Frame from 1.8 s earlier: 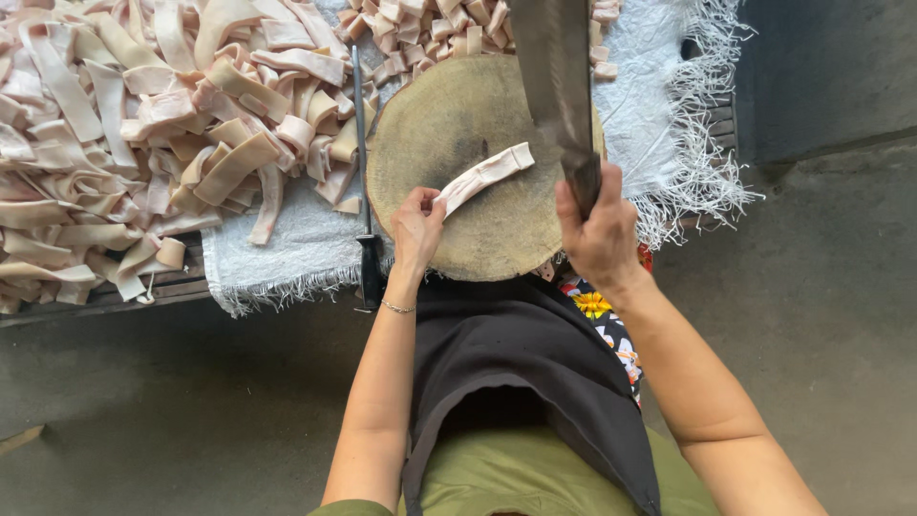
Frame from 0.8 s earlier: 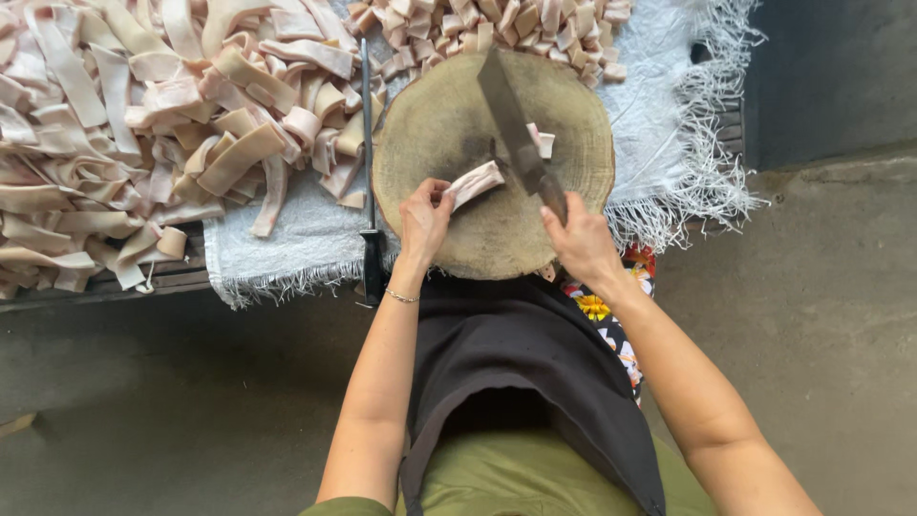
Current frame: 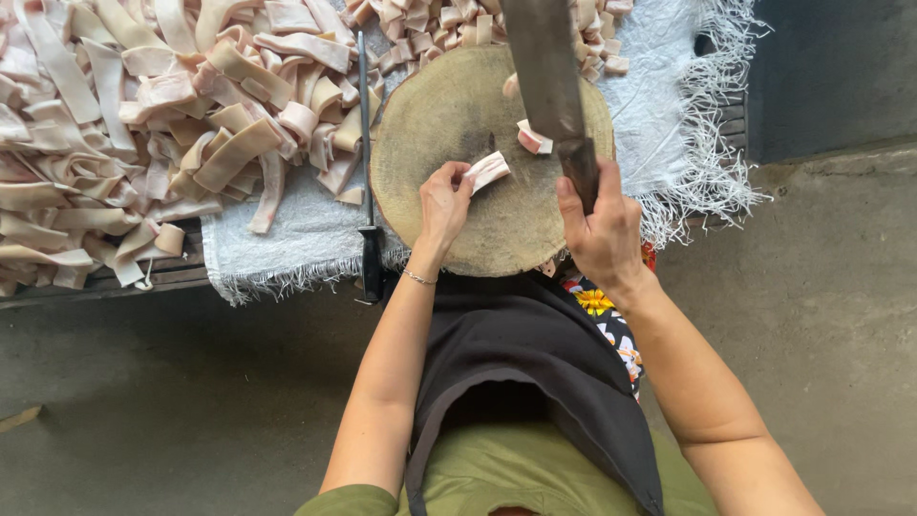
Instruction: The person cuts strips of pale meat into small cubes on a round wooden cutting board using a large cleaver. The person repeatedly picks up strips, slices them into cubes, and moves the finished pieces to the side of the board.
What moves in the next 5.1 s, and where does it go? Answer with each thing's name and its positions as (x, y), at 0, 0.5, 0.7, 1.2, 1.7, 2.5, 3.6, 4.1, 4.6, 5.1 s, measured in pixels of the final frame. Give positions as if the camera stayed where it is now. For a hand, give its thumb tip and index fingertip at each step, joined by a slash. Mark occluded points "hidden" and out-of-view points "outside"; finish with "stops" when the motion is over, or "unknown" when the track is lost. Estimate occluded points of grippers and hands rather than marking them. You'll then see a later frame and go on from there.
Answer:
large steel cleaver: (553, 86) (521, 128) (553, 88) (478, 131) (476, 162) (526, 145) (532, 138) (537, 96) (527, 98) (537, 92)
pale meat strip with tan skin: (355, 122) (355, 122) (355, 122) (355, 122) (355, 122) (351, 118) (504, 155) (478, 174) (472, 169) (471, 173)
left hand: (469, 176)/(465, 168) (469, 173)/(465, 168) (465, 169)/(464, 162) (479, 174)/(473, 161) (345, 199)/(338, 177) (359, 128)/(343, 103) (483, 175)/(483, 178) (447, 180)/(452, 181) (440, 182)/(435, 177) (444, 182)/(440, 174)
right hand: (565, 188)/(582, 172) (548, 206)/(564, 202) (565, 193)/(582, 178) (512, 201)/(532, 190) (517, 239)/(529, 226) (553, 223)/(571, 211) (557, 215)/(573, 208) (561, 202)/(583, 182) (552, 209)/(574, 189) (562, 195)/(581, 178)

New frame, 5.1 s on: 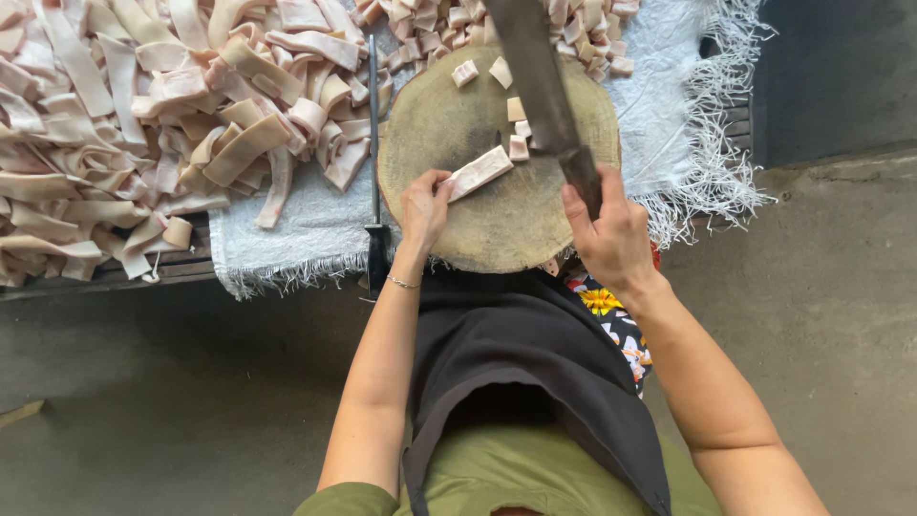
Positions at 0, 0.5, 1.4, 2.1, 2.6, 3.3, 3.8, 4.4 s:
large steel cleaver: (545, 93) (513, 147) (538, 98) (502, 136) (525, 161) (532, 146) (502, 128) (564, 99)
wide pale meat strip: (347, 162) (347, 162) (347, 162) (347, 162) (344, 164) (486, 172) (490, 172) (479, 176)
left hand: (450, 182)/(446, 175) (452, 183)/(450, 177) (470, 175)/(469, 167) (354, 171)/(351, 161) (356, 170)/(334, 173) (468, 173)/(457, 167) (468, 178)/(455, 173) (460, 184)/(450, 178)
right hand: (569, 193)/(587, 177) (544, 213)/(560, 200) (556, 198)/(578, 176) (547, 226)/(559, 208) (561, 231)/(578, 217) (558, 222)/(577, 210) (532, 219)/(552, 197) (573, 198)/(590, 192)

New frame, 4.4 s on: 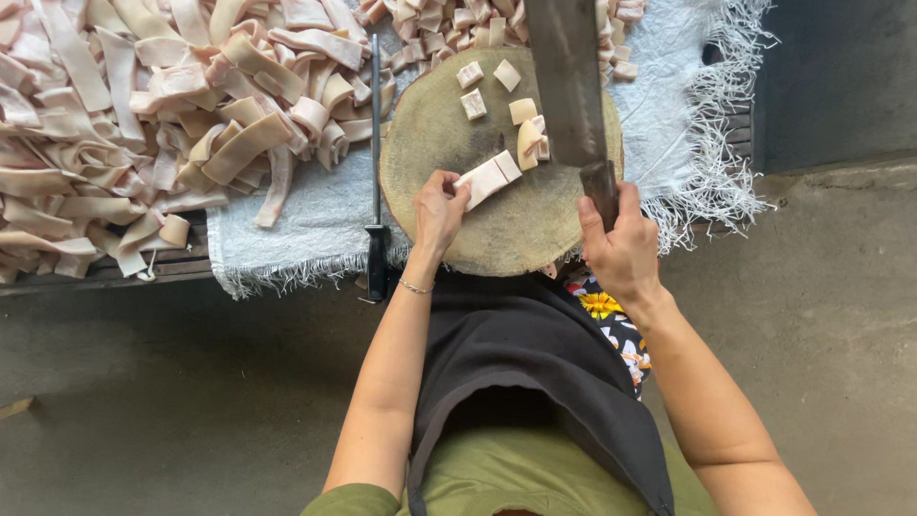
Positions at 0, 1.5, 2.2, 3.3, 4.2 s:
large steel cleaver: (576, 103) (560, 96) (527, 108) (508, 146) (544, 126)
left hand: (466, 185)/(455, 178) (480, 176)/(472, 171) (478, 170)/(473, 165) (434, 163)/(423, 173) (493, 197)/(479, 162)
right hand: (581, 202)/(598, 197) (575, 202)/(597, 184) (554, 207)/(569, 191) (537, 227)/(549, 219) (557, 207)/(563, 204)

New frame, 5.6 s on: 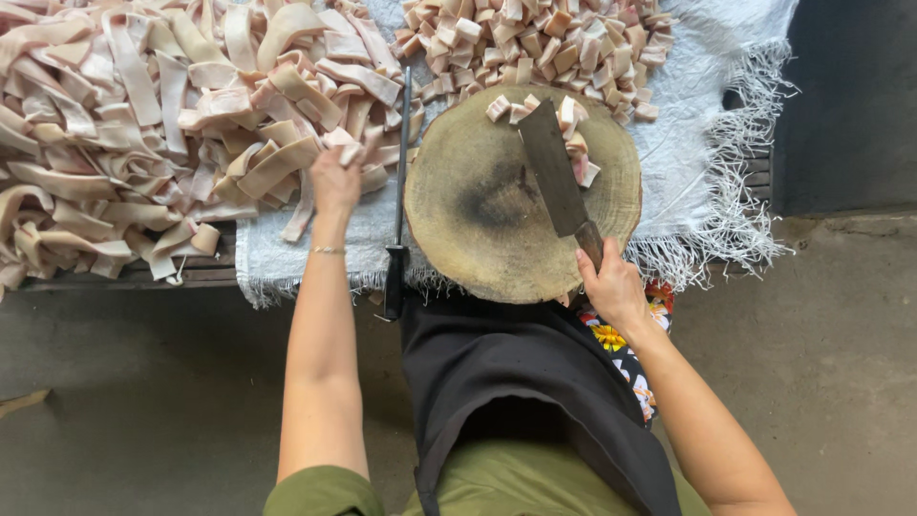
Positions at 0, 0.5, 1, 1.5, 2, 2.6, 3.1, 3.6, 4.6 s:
large steel cleaver: (557, 179) (554, 177) (559, 144) (544, 168) (517, 195) (521, 183) (564, 142) (524, 182) (527, 153)
thick whitish meat strip: (344, 149) (503, 193) (498, 212) (495, 213) (492, 216) (507, 209) (504, 210) (501, 213) (517, 206)
left hand: (365, 153)/(353, 145) (477, 197)/(470, 187) (471, 222)/(462, 215) (470, 220)/(463, 212) (472, 219)/(466, 213) (486, 213)/(480, 207) (484, 204)/(478, 192) (492, 212)/(488, 197) (503, 228)/(484, 186)
right hand: (580, 252)/(599, 248) (572, 248)/(588, 243) (581, 247)/(599, 230) (569, 244)/(585, 236) (545, 263)/(565, 253) (540, 254)/(559, 237) (576, 239)/(595, 226) (558, 255)/(574, 252) (552, 258)/(572, 238)

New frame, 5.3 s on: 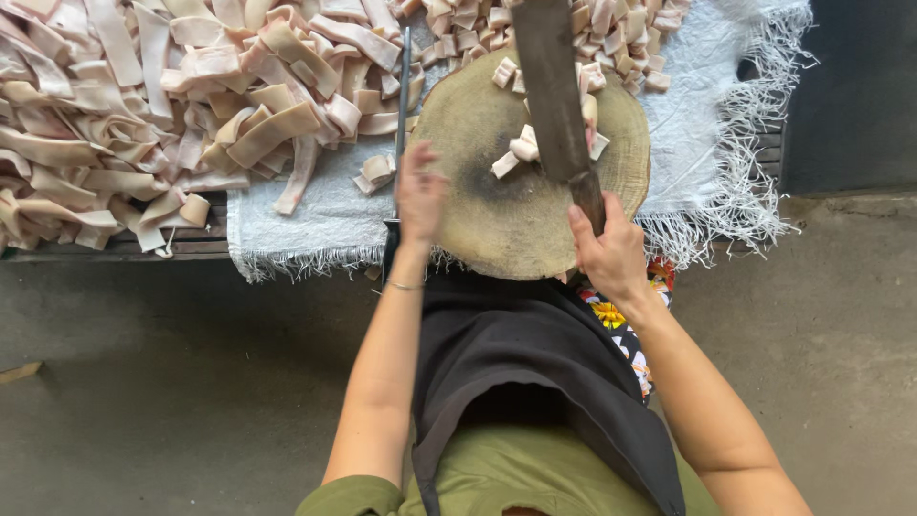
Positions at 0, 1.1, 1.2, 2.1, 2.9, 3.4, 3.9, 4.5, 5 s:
large steel cleaver: (559, 107) (564, 152) (562, 152) (566, 154) (560, 153) (567, 105) (561, 110) (551, 128) (518, 173)
pale pink meat strip: hidden (418, 162) (443, 159) (480, 159) (516, 177) (517, 176) (511, 176) (504, 177) hidden
short notched meat strip: (375, 172) hidden hidden (453, 168) (423, 189) (423, 189) (423, 189) (423, 189) (433, 180)
left hand: (440, 177)/(434, 150) (377, 151)/(392, 151) (405, 153)/(413, 158) (437, 150)/(450, 156) (495, 184)/(487, 174) (500, 180)/(493, 175) (495, 173)/(494, 169) (479, 169)/(478, 162) (433, 200)/(420, 196)
right hand: (571, 210)/(581, 205) (585, 230)/(604, 222) (584, 232)/(602, 223) (582, 235)/(601, 225) (577, 233)/(594, 222) (574, 223)/(597, 204) (582, 212)/(596, 199) (569, 217)/(581, 211) (551, 243)/(565, 233)

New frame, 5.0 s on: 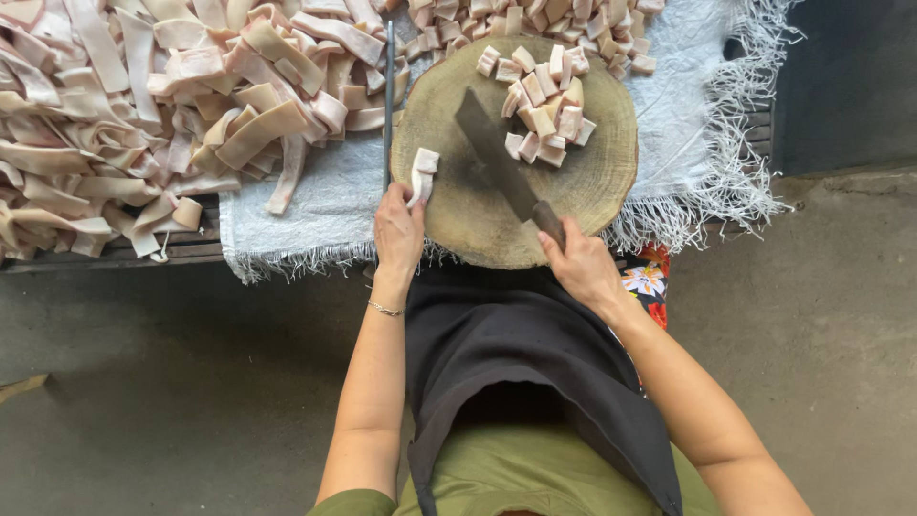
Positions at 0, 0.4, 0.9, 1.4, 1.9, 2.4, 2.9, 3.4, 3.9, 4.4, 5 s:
large steel cleaver: (506, 165) (544, 145) (524, 130) (556, 100) (508, 147) (625, 123) (565, 36) outside outside (562, 91) (568, 83)
short notched meat strip: (423, 176) (504, 158) (508, 167) (495, 169) (489, 176) hidden hidden hidden hidden hidden hidden
bunch of meat cubes: (545, 100) (545, 100) (545, 100) (545, 100) (545, 100) (552, 86) outside outside outside hidden hidden
handful of pale meat strips: hidden hidden hidden hidden hidden hidden outside outside outside outside (301, 37)
left hand: (423, 197)/(411, 193) (482, 162)/(477, 157) (481, 170)/(479, 164) (477, 169)/(477, 164) (480, 172)/(478, 165) (571, 185)/(530, 132) (540, 36)/outside outside outside outside (309, 52)/(273, 20)
right hand: (543, 234)/(556, 223) (570, 221)/(587, 212) (545, 217)/(566, 195) (572, 203)/(591, 186) (541, 219)/(554, 214) (610, 205)/(632, 198) (566, 118)/(586, 107) outside (609, 9)/(630, 1) (576, 166)/(597, 154) (581, 164)/(605, 151)

